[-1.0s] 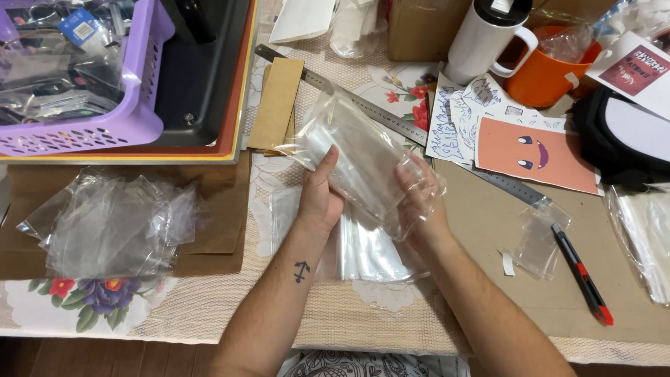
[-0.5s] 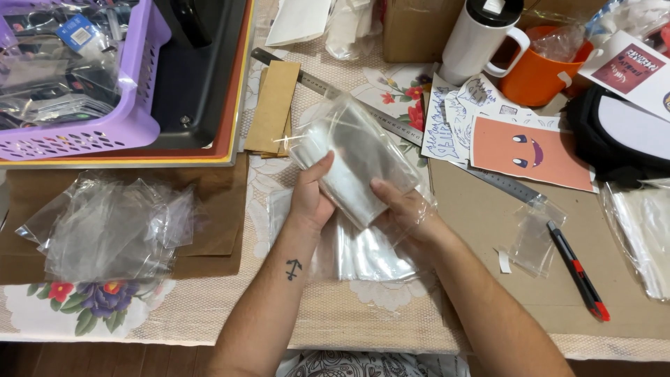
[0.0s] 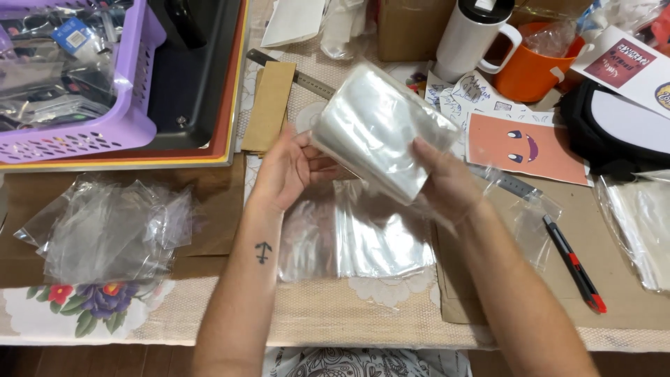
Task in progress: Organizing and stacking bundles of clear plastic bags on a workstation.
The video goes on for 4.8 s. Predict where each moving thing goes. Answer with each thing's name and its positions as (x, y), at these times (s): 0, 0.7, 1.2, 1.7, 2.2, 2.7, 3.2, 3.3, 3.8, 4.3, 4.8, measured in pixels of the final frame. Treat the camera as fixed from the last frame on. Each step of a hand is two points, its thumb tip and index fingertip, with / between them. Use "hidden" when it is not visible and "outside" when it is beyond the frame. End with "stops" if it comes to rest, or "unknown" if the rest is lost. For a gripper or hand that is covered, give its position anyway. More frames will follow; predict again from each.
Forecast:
wrapped bundle of clear plastic bags: (379, 132) (312, 83) (326, 95) (358, 117) (338, 143) (341, 144) (340, 144) (338, 121) (331, 148) (338, 150) (339, 153)
left hand: (293, 125)/(328, 132) (303, 126)/(332, 113) (304, 142)/(312, 118) (307, 73)/(319, 71) (301, 64)/(312, 65) (323, 110)/(320, 100) (300, 77)/(310, 84) (295, 46)/(307, 53) (300, 139)/(301, 133) (354, 182)/(358, 166) (316, 207)/(319, 192)
right hand: (408, 136)/(395, 140) outside outside outside (419, 55)/(414, 52) (396, 97)/(388, 100) (395, 66)/(388, 79) (393, 36)/(384, 52) (363, 141)/(362, 155) (353, 167)/(352, 172) (449, 162)/(473, 124)

